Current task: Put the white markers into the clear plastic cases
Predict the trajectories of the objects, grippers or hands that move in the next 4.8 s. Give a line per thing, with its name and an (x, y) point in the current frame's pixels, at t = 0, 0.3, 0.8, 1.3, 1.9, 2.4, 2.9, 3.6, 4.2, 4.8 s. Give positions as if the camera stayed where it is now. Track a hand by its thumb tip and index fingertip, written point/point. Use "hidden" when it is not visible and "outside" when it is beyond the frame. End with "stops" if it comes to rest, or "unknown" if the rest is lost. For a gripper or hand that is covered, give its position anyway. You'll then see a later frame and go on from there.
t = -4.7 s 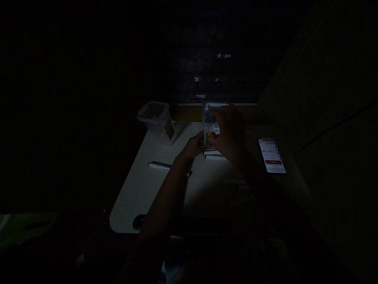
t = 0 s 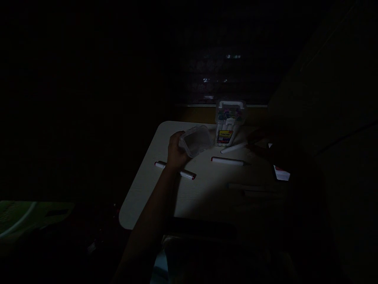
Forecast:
white marker: (235, 147) (228, 145) (216, 146) (199, 143) stops
white marker with dark pink ends: (228, 161) (228, 161) (228, 161) (228, 161) (228, 162) (228, 162) (226, 161) (225, 154) (232, 151) (227, 151)
right hand: (248, 144)/(244, 142) (244, 147)/(241, 144) (223, 149)/(220, 146) (224, 148)/(223, 147) (234, 161)/(235, 158) (239, 156)/(238, 152) (238, 163)/(240, 160) (239, 153)/(237, 152) (241, 150)/(238, 147) (250, 149)/(248, 143)

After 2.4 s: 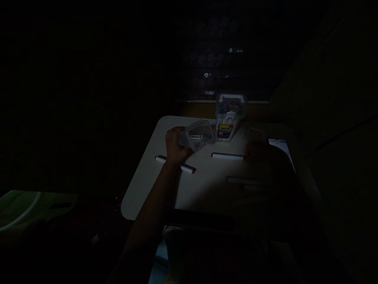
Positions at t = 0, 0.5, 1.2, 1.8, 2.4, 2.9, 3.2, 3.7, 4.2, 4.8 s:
white marker with dark pink ends: (228, 156) (226, 156) (225, 149) (232, 144) (228, 142) (217, 145) (214, 142) (214, 141) (200, 140) (200, 140)
right hand: (239, 151)/(238, 147) (238, 159)/(241, 155) (239, 148)/(237, 147) (242, 144)/(239, 141) (251, 142)/(249, 136) (229, 148)/(226, 145) (228, 145)/(225, 144) (226, 144)/(222, 144) (228, 143)/(224, 141) (231, 151)/(228, 146)

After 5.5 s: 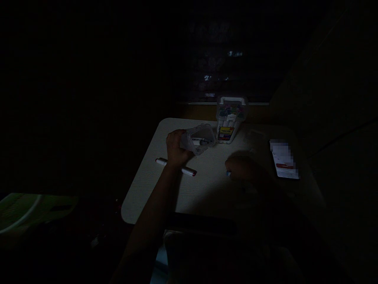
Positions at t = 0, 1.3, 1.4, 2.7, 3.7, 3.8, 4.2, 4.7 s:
white marker with blue ends: (236, 174) (236, 148) (236, 142) (200, 146) (201, 147) (201, 146) (202, 146) hidden
white marker with purple ends: (260, 191) (260, 191) (260, 191) (260, 191) (247, 174) (243, 160) (240, 149) (229, 143)

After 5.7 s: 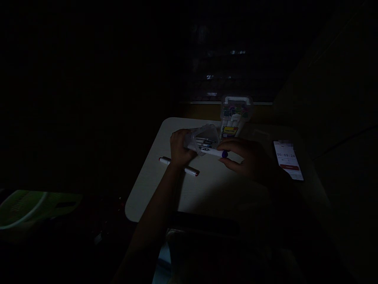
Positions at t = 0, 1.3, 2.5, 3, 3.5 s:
white marker with purple ends: (213, 151) (200, 147) hidden (193, 148) (195, 150)
white marker with red ends: (179, 166) (179, 166) (208, 164) (228, 159) (233, 139)
right hand: (222, 157)/(215, 151) (211, 168)/(210, 167) (223, 163)/(220, 162) (245, 148)/(240, 144) (256, 135)/(255, 128)

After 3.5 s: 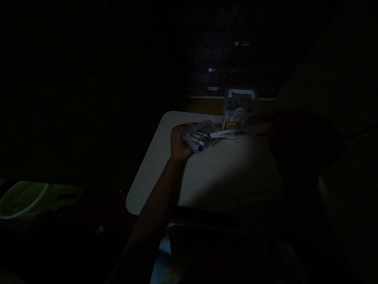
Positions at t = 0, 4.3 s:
right hand: (261, 130)/(260, 123) (244, 137)/(242, 129)

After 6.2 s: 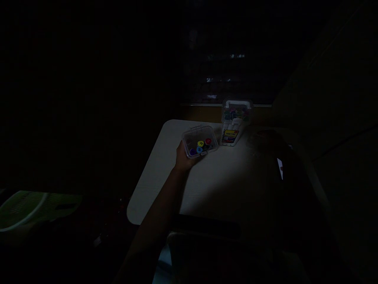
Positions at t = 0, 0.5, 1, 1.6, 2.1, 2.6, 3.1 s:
clear plastic case body: hidden (210, 144) (228, 149) (231, 148) stops

